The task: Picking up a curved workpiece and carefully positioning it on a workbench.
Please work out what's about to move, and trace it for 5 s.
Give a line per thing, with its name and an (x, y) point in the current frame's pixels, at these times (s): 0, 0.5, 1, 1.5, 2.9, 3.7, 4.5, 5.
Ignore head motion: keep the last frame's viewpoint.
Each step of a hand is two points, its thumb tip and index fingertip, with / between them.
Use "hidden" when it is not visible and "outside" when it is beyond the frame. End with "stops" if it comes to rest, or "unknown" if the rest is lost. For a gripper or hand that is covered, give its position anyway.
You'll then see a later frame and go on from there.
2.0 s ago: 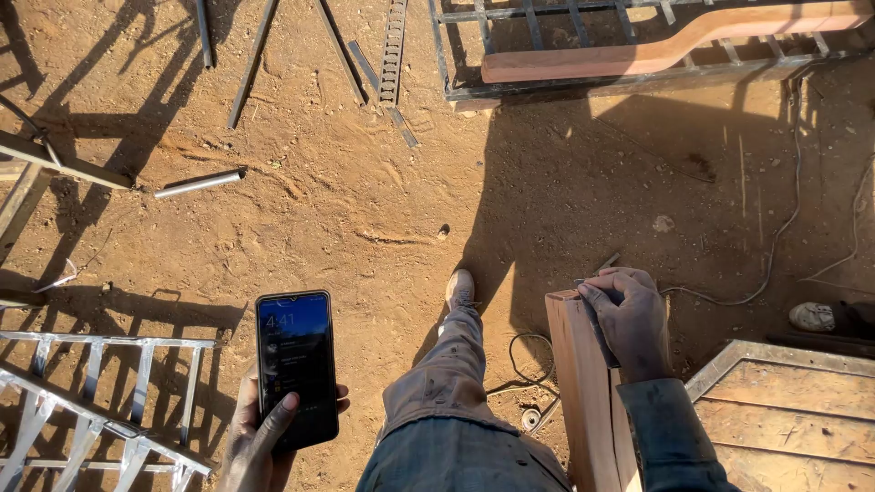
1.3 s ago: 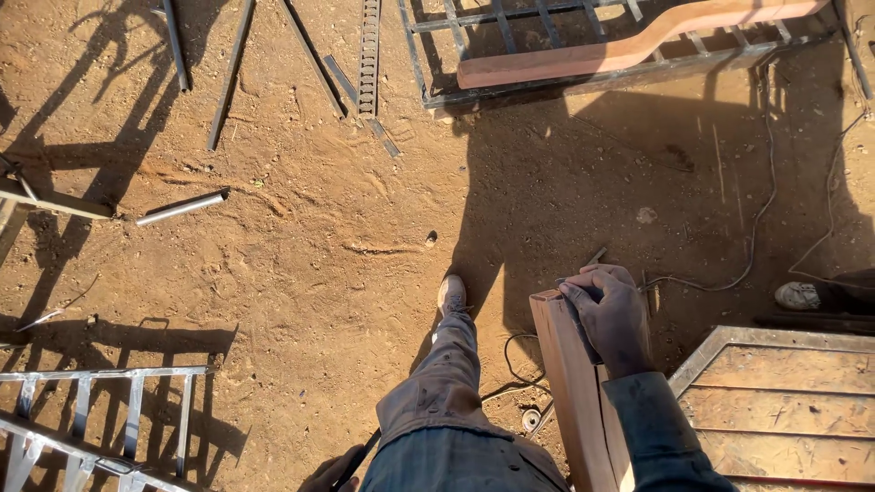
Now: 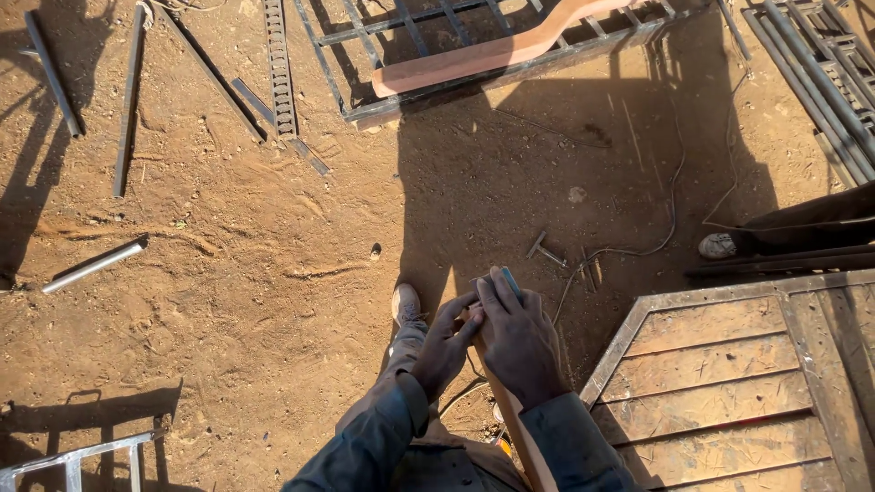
long curved wooden piece: (517, 424) (516, 418) (516, 426) (517, 416) (512, 382) (499, 353) (512, 351) (514, 353)
small piece of sandpaper: (510, 283) (519, 301) (514, 297) (514, 277) (513, 318) hidden hidden hidden
left hand: (480, 311)/(478, 289) (485, 318)/(491, 297) (481, 317)/(484, 294) (483, 309)/(481, 287) (459, 300)/(475, 294) (486, 324)/(472, 293) (466, 353)/(480, 289) (483, 359)/(478, 295)
right hand: (492, 333)/(482, 282) (498, 346)/(488, 296) (497, 339)/(485, 290) (491, 321)/(487, 274) (515, 339)/(507, 292) (487, 357)/(513, 307) (495, 371)/(540, 325) (499, 377)/(543, 328)

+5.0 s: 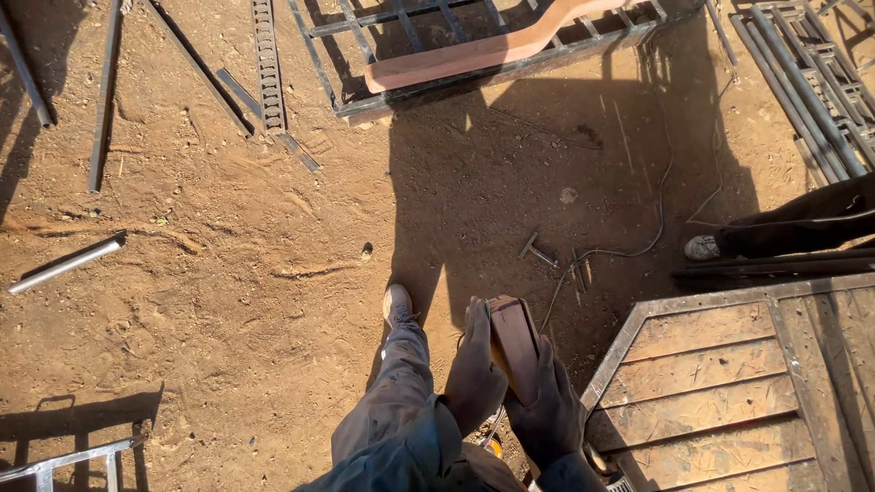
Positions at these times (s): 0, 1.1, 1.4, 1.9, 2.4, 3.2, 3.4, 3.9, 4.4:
long curved wooden piece: (518, 362) (524, 356) (524, 355) (578, 439) outside outside outside outside outside
small piece of sandpaper: hidden hidden hidden (542, 371) (591, 474) (518, 305) (518, 303) (518, 298) (563, 397)
left hand: (486, 368)/(482, 303) (473, 322)/(503, 290) (472, 335)/(505, 293) (541, 396)/(551, 354) (523, 358)/(555, 304) (517, 289)/(523, 310) (497, 329)/(525, 315) (494, 326)/(520, 318) (482, 340)/(504, 299)
right hand: (503, 387)/(547, 338) (510, 380)/(557, 332) (508, 381)/(554, 332) (509, 429)/(551, 370) (576, 485)/(609, 447) (487, 343)/(540, 302) (497, 365)/(552, 326) (481, 324)/(528, 297) (500, 399)/(569, 383)

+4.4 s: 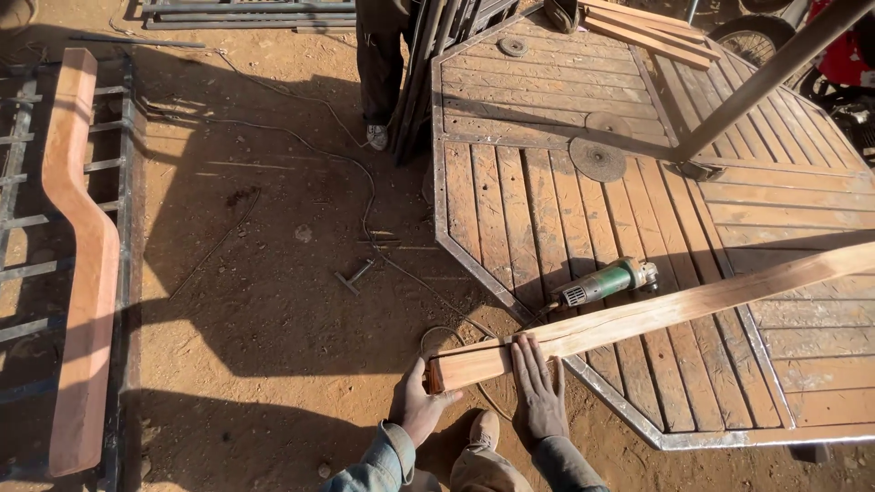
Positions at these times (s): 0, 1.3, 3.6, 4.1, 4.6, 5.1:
long curved wooden piece: (711, 297) (761, 287) (753, 286) (753, 282) (817, 276) outside
small piece of sandpaper: (524, 347) (551, 344) hidden outside outside outside
left hand: (461, 393)/(422, 358) (490, 382)/(489, 332) (832, 280)/(807, 252) (830, 284)/(824, 248) (849, 278)/(853, 236) (866, 270)/outside
right hand: (519, 398)/(516, 344) (547, 390)/(541, 343) outside outside outside outside

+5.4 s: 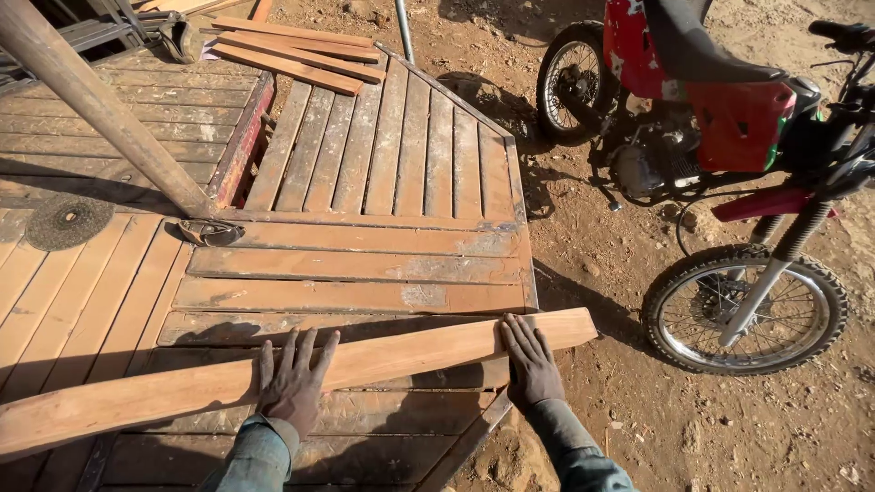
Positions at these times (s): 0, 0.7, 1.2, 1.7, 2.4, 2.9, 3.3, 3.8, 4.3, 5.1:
long curved wooden piece: (62, 417) (58, 418) (36, 419) (3, 429) (7, 428) outside outside outside outside outside
small piece of sandpaper: (517, 332) (539, 329) (398, 355) (415, 342) (405, 339) (530, 325) (528, 331) (538, 350) (540, 356) (559, 355)
left hand: (304, 394)/(337, 333) (301, 394)/(339, 333) (312, 388)/(340, 330) (314, 383)/(339, 332) (309, 394)/(337, 331) (317, 404)/(338, 351) (327, 405)/(333, 361) (342, 450)/(353, 379) (337, 438)/(360, 391) (344, 461)/(345, 402)
right hand: (520, 369)/(508, 321) (547, 363)/(536, 319) (419, 398)/(390, 358) (412, 394)/(394, 345) (408, 394)/(387, 347) (514, 365)/(510, 322) (498, 371)/(505, 328) (501, 393)/(514, 351) (524, 401)/(512, 358) (546, 407)/(543, 351)

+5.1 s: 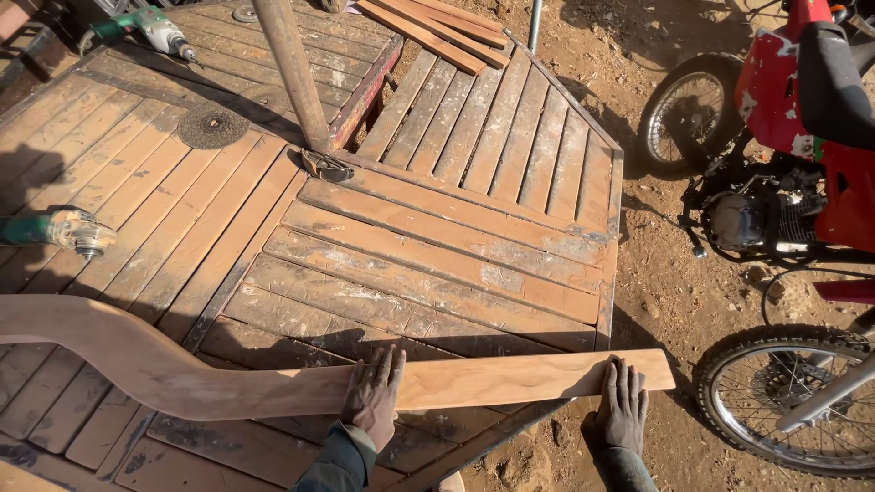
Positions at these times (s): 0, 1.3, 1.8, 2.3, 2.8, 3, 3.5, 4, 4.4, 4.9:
long curved wooden piece: (123, 348) (136, 355) (124, 356) (120, 366) (117, 358) (99, 356) (110, 364) (106, 362) (105, 359) (92, 350)
small piece of sandpaper: (619, 372) (511, 371) (446, 371) (549, 360) (608, 342) (422, 366) (492, 365) (519, 371) (280, 383) (202, 378)
left hand: (386, 406)/(402, 352) (395, 417)/(400, 351) (387, 407)/(400, 351) (398, 416)/(398, 353) (398, 414)/(397, 355) (387, 400)/(396, 353) (326, 420)/(303, 367) (316, 421)/(297, 368) (203, 446)/(201, 379) (147, 424)/(146, 374)
right hand: (590, 417)/(605, 363) (532, 425)/(515, 373) (471, 419)/(452, 374) (537, 377)/(529, 343) (587, 366)/(581, 335) (441, 406)/(419, 361) (486, 416)/(480, 358) (499, 413)/(495, 364) (311, 435)/(267, 393) (206, 437)/(177, 384)

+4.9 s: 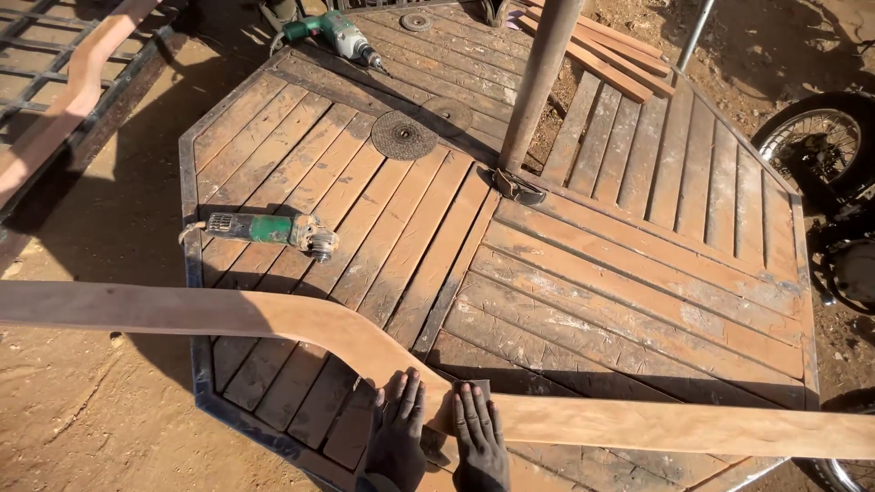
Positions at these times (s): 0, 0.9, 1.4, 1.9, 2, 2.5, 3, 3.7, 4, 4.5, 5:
long curved wooden piece: (369, 353) (385, 365) (385, 363) (359, 342) (354, 342) (321, 338) (301, 341) (237, 321) (219, 314) (162, 306) (149, 305)
small piece of sandpaper: (473, 392) (518, 406) (350, 342) (389, 352) (364, 343) (281, 303) hidden hidden hidden hidden hidden
left hand: (419, 429)/(424, 382) (345, 387)/(348, 348) (191, 341)/(187, 283) (184, 339)/(179, 283) (180, 338)/(178, 284) (115, 335)/(116, 277) (98, 338)/(100, 285) (100, 336)/(96, 278) (74, 339)/(71, 275) (38, 333)/(17, 279) (55, 330)/(37, 284)
right hand: (473, 449)/(464, 398) (488, 434)/(493, 395) (343, 389)/(335, 342) (351, 370)/(384, 339) (326, 366)/(356, 327) (257, 332)/(268, 285) (285, 313)/(299, 290) (249, 315)/(267, 289) (188, 319)/(179, 287) (43, 313)/(30, 287) (23, 304)/(10, 279)

